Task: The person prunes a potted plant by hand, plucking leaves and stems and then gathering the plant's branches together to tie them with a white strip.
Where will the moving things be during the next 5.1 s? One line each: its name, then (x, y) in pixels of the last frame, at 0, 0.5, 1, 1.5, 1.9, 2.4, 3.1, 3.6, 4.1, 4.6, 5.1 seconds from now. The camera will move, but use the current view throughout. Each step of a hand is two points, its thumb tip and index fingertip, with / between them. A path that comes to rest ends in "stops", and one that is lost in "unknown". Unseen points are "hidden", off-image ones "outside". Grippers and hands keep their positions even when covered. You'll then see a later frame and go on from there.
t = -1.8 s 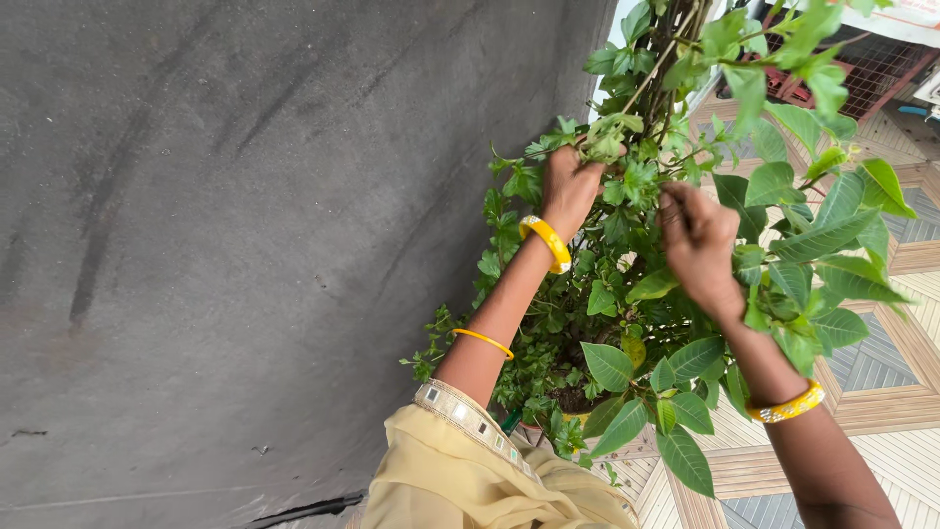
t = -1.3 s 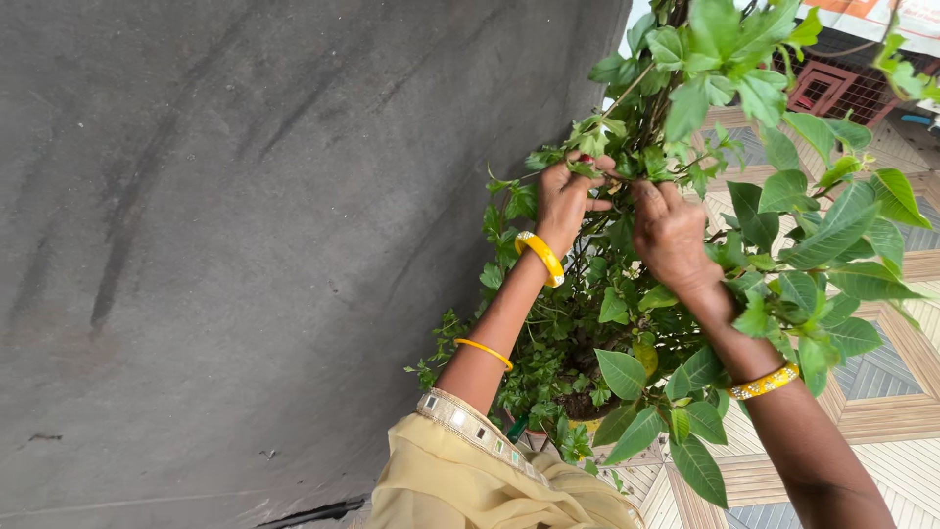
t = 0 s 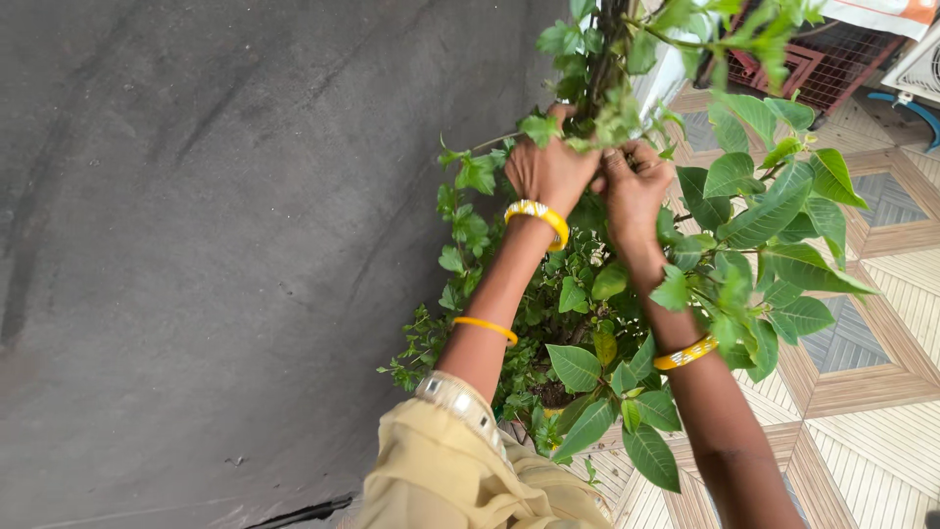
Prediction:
leafy climbing vine plant: (587, 147) (579, 153) (565, 154) (562, 166) (559, 165) (563, 167) (558, 171) (561, 176) (580, 215) (561, 202) (563, 186)
left hand: (605, 131)/(570, 107) (568, 142)/(564, 135) (552, 147)/(545, 144) (537, 145)/(530, 147) (541, 148)/(529, 149) (540, 147)/(529, 147) (544, 150)/(536, 152) (542, 154)/(528, 150) (555, 173)/(546, 156) (522, 171)/(519, 163) (544, 142)/(521, 134)
right hand: (609, 148)/(604, 148) (599, 149)/(598, 140) (593, 148)/(593, 150) (619, 162)/(607, 144) (593, 151)/(589, 146) (608, 160)/(603, 161) (578, 143)/(583, 145) (593, 180)/(593, 180) (699, 421)/(691, 423) (759, 408)/(767, 405) (740, 328)/(738, 325)

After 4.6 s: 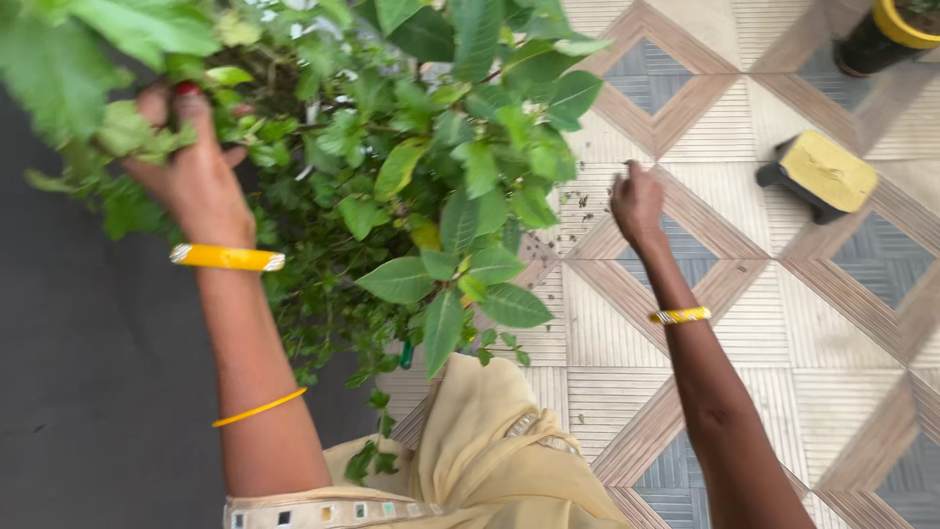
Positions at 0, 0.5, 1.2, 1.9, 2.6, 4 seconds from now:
leafy climbing vine plant: (279, 103) (265, 80) (255, 107) (254, 29) outside outside
left hand: (190, 93)/(182, 81) (180, 31)/(147, 34) (222, 104)/(202, 92) outside outside outside
right hand: (618, 174)/(623, 166) (547, 146)/(544, 143) (249, 5)/outside outside outside outside

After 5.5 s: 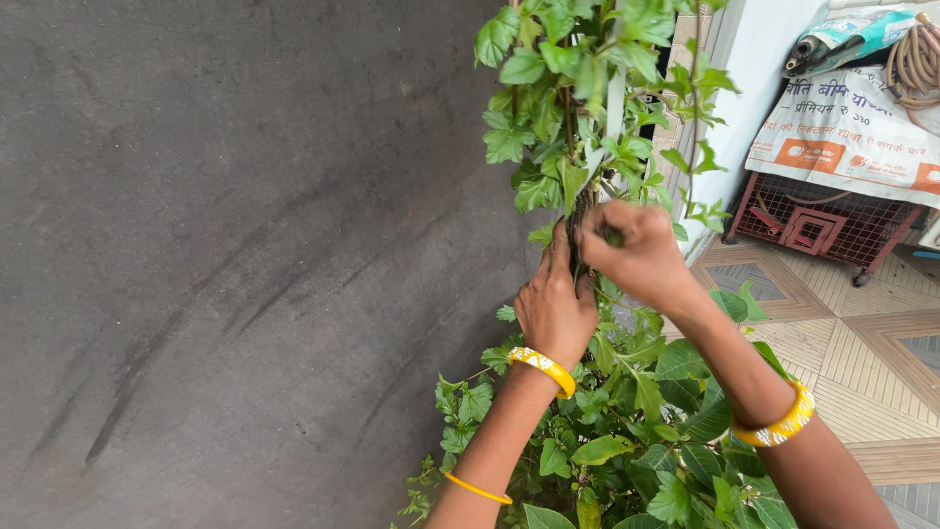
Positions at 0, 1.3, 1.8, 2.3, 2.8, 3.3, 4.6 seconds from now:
leafy climbing vine plant: (602, 294) (601, 289) (601, 292) (584, 295) (578, 276) (571, 279) (561, 283)
left hand: (589, 282)/(556, 217) (583, 279)/(555, 214) (584, 280)/(556, 215) (571, 263)/(555, 207) (555, 214)/(547, 199) (549, 224)/(543, 216) (541, 225)/(537, 216)
right hand: (587, 234)/(592, 234) (624, 193)/(624, 189) (590, 187)/(609, 187) (656, 186)/(654, 186) (631, 157)/(626, 157) (598, 178)/(592, 172) (594, 154)/(587, 148)

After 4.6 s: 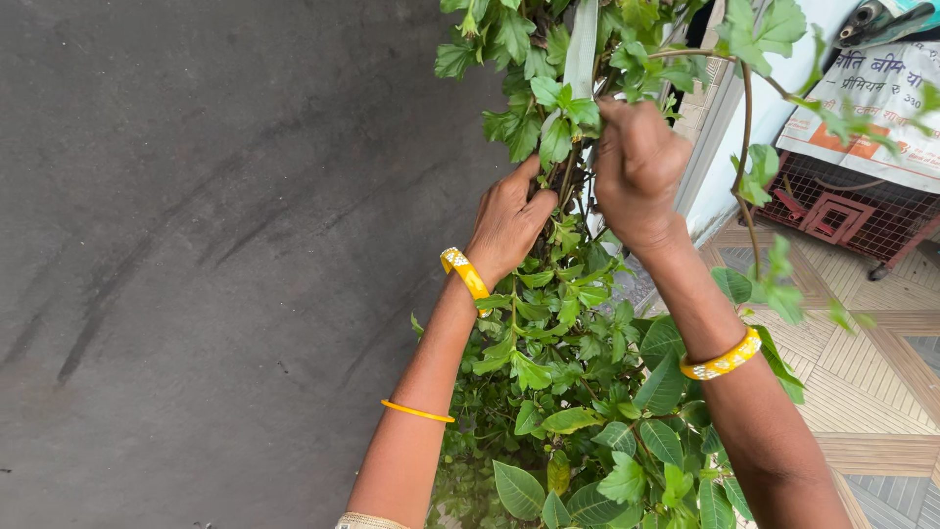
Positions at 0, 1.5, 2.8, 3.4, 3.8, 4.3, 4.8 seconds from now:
leafy climbing vine plant: (561, 253) (558, 250) (579, 248) (526, 255) (544, 261) (564, 258) (549, 254)
left hand: (547, 191)/(544, 182) (543, 181)/(542, 154) (564, 182)/(565, 163) (508, 202)/(499, 197) (515, 186)/(511, 178) (550, 195)/(559, 179) (539, 190)/(555, 168)
right hand: (610, 118)/(603, 111) (578, 183)/(580, 190) (704, 433)/(697, 439) (821, 468)/(822, 477) (881, 400)/(879, 396) (671, 273)/(661, 266) (569, 199)/(569, 186)

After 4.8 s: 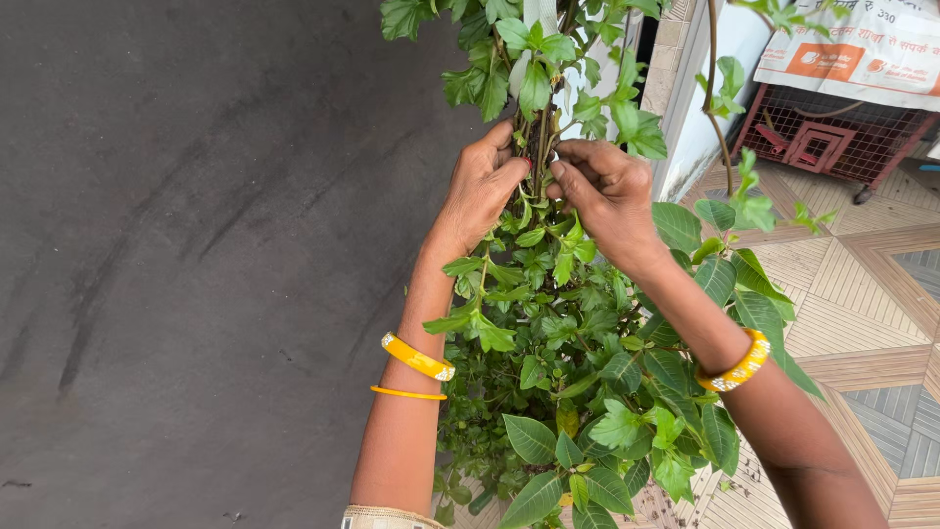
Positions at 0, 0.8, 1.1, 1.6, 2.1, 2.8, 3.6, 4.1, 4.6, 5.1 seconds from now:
leafy climbing vine plant: (540, 228) (544, 227) (544, 226) (555, 234) (559, 236) (557, 227) (551, 235) (563, 240) stops
left hand: (523, 161)/(539, 136) (524, 162)/(540, 135) (525, 163)/(537, 137) (548, 180)/(539, 124) (552, 183)/(546, 125) (537, 170)/(543, 143) (537, 177)/(539, 160) (546, 186)/(543, 157) stops
right hand: (556, 167)/(555, 153) (582, 153)/(579, 142) (595, 164)/(590, 158) (568, 149)/(572, 140) (569, 157)/(582, 146) (575, 147)/(590, 130) (575, 190)/(563, 170) (571, 189)/(576, 183) (594, 166)/(597, 170) (578, 149)/(572, 127)

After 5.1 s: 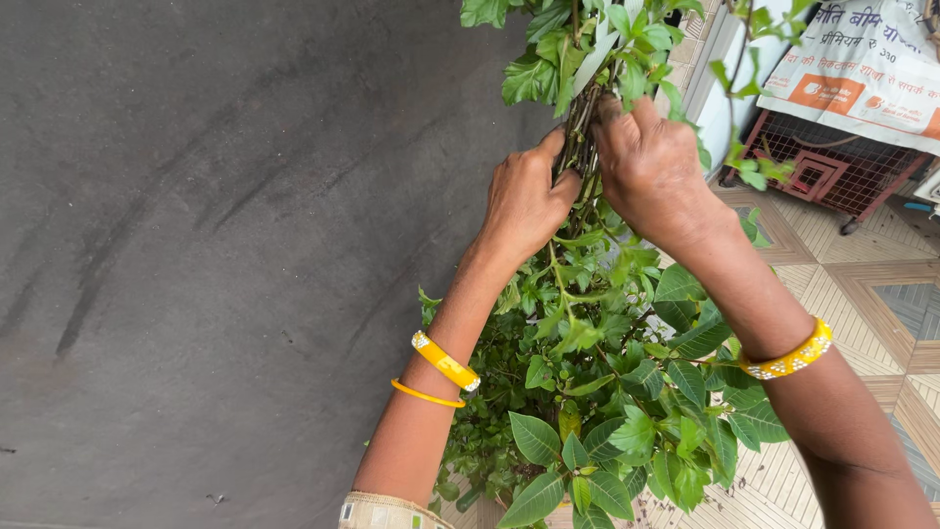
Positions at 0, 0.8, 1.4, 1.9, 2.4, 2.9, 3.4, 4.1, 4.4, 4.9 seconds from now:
leafy climbing vine plant: (585, 232) (583, 232) (587, 232) (562, 220) (554, 228) (556, 233) (554, 215) (560, 162) stops
left hand: (566, 175)/(563, 152) (566, 172)/(567, 138) (572, 175)/(575, 143) (548, 165)/(556, 147) (532, 166)/(540, 156) (542, 179)/(563, 158) (537, 182)/(557, 163) (531, 180)/(554, 159) (530, 179)/(552, 156) (529, 182)/(551, 166)
right hand: (606, 141)/(604, 117) (643, 153)/(641, 151) (604, 151)/(601, 138) (812, 350)/(810, 342) (880, 333)/(893, 323) (665, 170)/(663, 162) outside outside outside outside

